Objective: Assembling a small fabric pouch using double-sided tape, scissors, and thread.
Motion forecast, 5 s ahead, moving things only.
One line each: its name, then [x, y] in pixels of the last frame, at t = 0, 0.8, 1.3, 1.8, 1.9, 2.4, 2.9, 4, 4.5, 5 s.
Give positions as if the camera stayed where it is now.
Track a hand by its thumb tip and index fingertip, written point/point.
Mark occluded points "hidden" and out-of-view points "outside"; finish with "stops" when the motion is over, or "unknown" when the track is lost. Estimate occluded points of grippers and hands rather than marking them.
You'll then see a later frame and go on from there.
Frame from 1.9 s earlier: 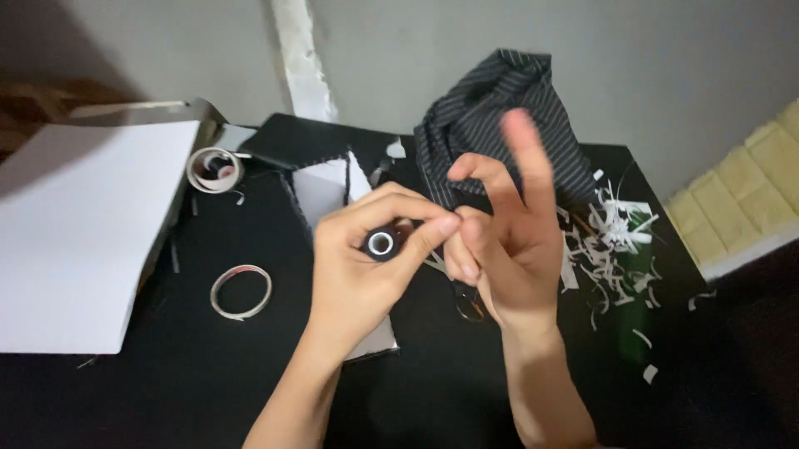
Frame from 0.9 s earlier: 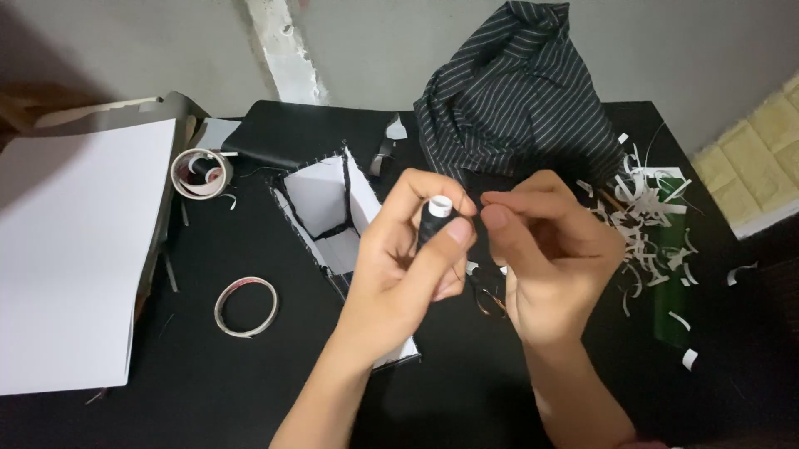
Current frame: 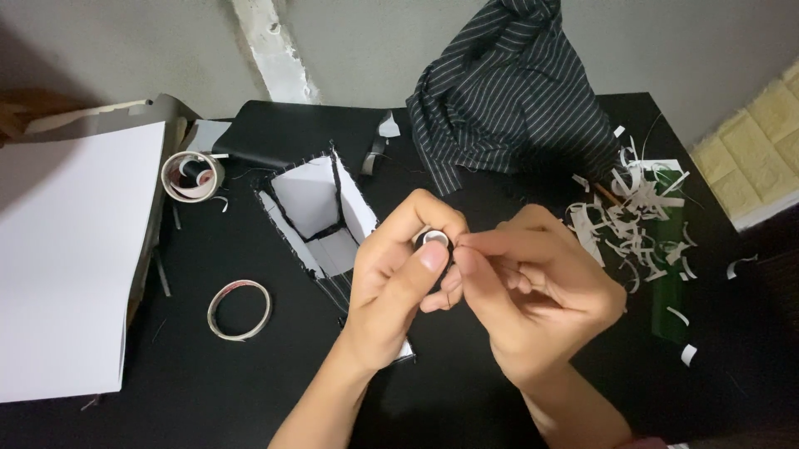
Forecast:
black thread spool: [432, 244] [420, 268] [422, 271] [414, 254] [409, 248] [405, 215] [360, 233] [242, 414] [249, 297] [227, 338]
threaded sewing needle: hidden hidden hidden hidden hidden [428, 208] [471, 194] hidden hidden hidden
left hand: [441, 244]/[458, 257] [443, 271]/[446, 267] [447, 275]/[455, 266] [440, 242]/[451, 249] [435, 236]/[447, 240] [410, 213]/[427, 205] [356, 188]/[392, 177] [268, 396]/[259, 424] [247, 304]/[253, 281] outside/[321, 441]
right hand: [458, 244]/[470, 242] [457, 262]/[463, 255] [456, 262]/[462, 249] [472, 230]/[467, 231] [487, 218]/[477, 212] [444, 221]/[450, 191] [511, 161]/[499, 177] unknown

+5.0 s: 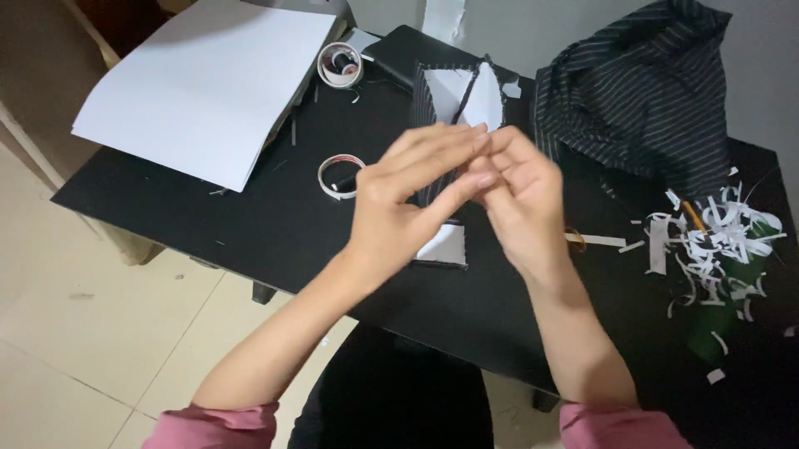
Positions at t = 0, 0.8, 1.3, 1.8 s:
left hand: [491, 185]/[488, 144] [279, 32]/[315, 64] [253, 8]/[281, 40] outside/[236, 21]
right hand: [472, 161]/[468, 156] [327, 178]/[323, 158] [314, 165]/[312, 157] [319, 163]/[313, 157]

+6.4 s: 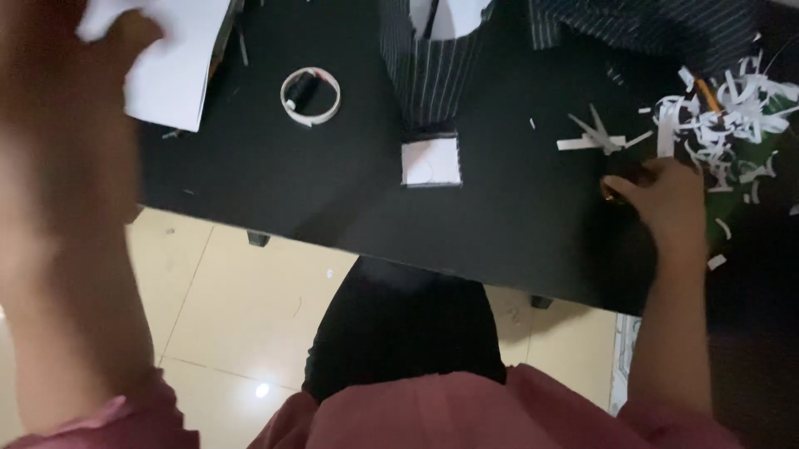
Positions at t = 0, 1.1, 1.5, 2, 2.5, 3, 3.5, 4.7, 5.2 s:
threaded sewing needle: hidden hidden outside hidden hidden hidden hidden hidden [400, 147]
orange-handled scissors: [609, 150] outside stops
left hand: [135, 27]/[106, 28] outside outside/[268, 25] [258, 89]/[277, 107] [400, 24]/outside [492, 7]/[443, 66] [489, 24]/[441, 77] outside/[429, 14] outside/[433, 6]
right hand: [608, 180]/[640, 168] outside outside outside outside/[563, 7] [518, 11]/[519, 32] outside [474, 23]/[490, 19] [464, 39]/[467, 40]

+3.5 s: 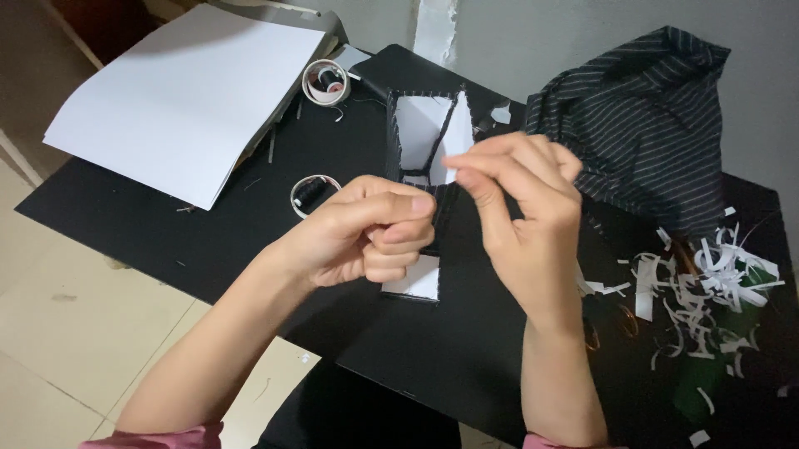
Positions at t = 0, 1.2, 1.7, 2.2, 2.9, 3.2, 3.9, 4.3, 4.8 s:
threaded sewing needle: hidden hidden [333, 293] [351, 295] hidden hidden [323, 303] [326, 302] [324, 296]
left hand: [429, 205]/[385, 237] [409, 167]/[358, 207] [413, 164]/[358, 206] [422, 159]/[367, 204] [478, 198]/[458, 225] [505, 177]/[493, 216] [465, 169]/[454, 200] [451, 166]/[453, 192] [449, 166]/[455, 183]
right hand: [463, 164]/[454, 171] [427, 194]/[438, 194] [420, 202]/[421, 204] [451, 211]/[435, 185] [513, 148]/[508, 139] [537, 146]/[507, 142] [512, 159]/[508, 186] [504, 166]/[509, 202] [488, 178]/[495, 202]

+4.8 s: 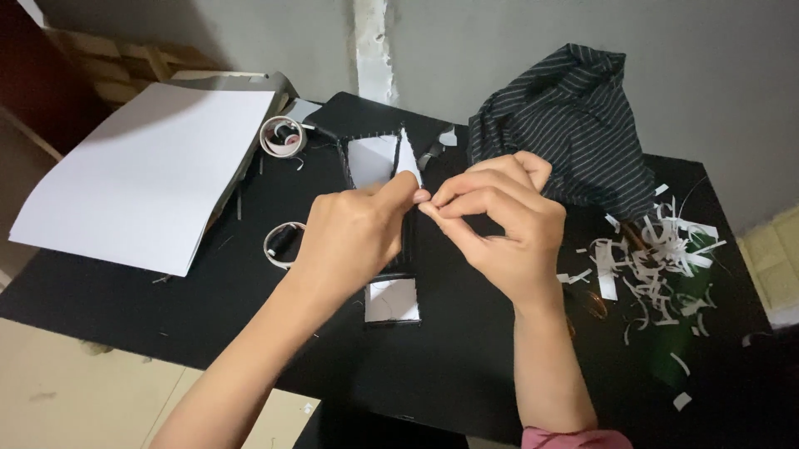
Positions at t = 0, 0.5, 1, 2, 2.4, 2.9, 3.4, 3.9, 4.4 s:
pinstriped fabric pouch with white lining: [380, 172] [380, 172] [380, 172] [380, 172] [380, 172] [380, 172] [380, 172] [322, 236] [320, 229]
left hand: [399, 197]/[408, 210] [379, 182]/[359, 202] [243, 275]/[232, 311] [354, 293]/[354, 310] [317, 329]/[309, 288] [290, 316]/[297, 287] [300, 300]/[303, 272] [311, 289]/[310, 253] [373, 273]/[339, 235]
right hand: [430, 202]/[438, 221] [441, 208]/[451, 209] [639, 144]/[650, 137] [375, 303]/[371, 299] [424, 316]/[414, 315] [389, 323]/[389, 322] [389, 335]/[393, 312] [397, 294]/[400, 287] [392, 258]/[405, 255]

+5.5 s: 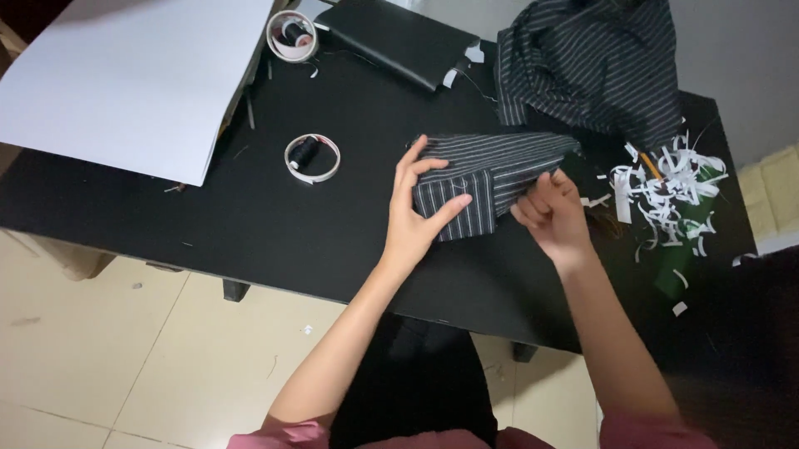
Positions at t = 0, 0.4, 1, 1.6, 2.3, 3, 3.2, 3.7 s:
pinstriped fabric pouch with white lining: [487, 178] [492, 170] [510, 172] [515, 181] [521, 183] [508, 164] [490, 149] [477, 148]
left hand: [469, 199]/[445, 163] [473, 215]/[454, 188] [487, 217]/[456, 161] [485, 212]/[477, 167] [472, 220]/[482, 203] [459, 223]/[466, 208] [445, 184]/[455, 171] [457, 186]/[456, 171]
right hand: [540, 172]/[546, 194] [518, 209]/[528, 217] [523, 202]/[541, 195] [527, 204]/[559, 180] [521, 222]/[579, 184] [505, 226]/[576, 182] [486, 189]/[546, 155] [462, 186]/[499, 167]

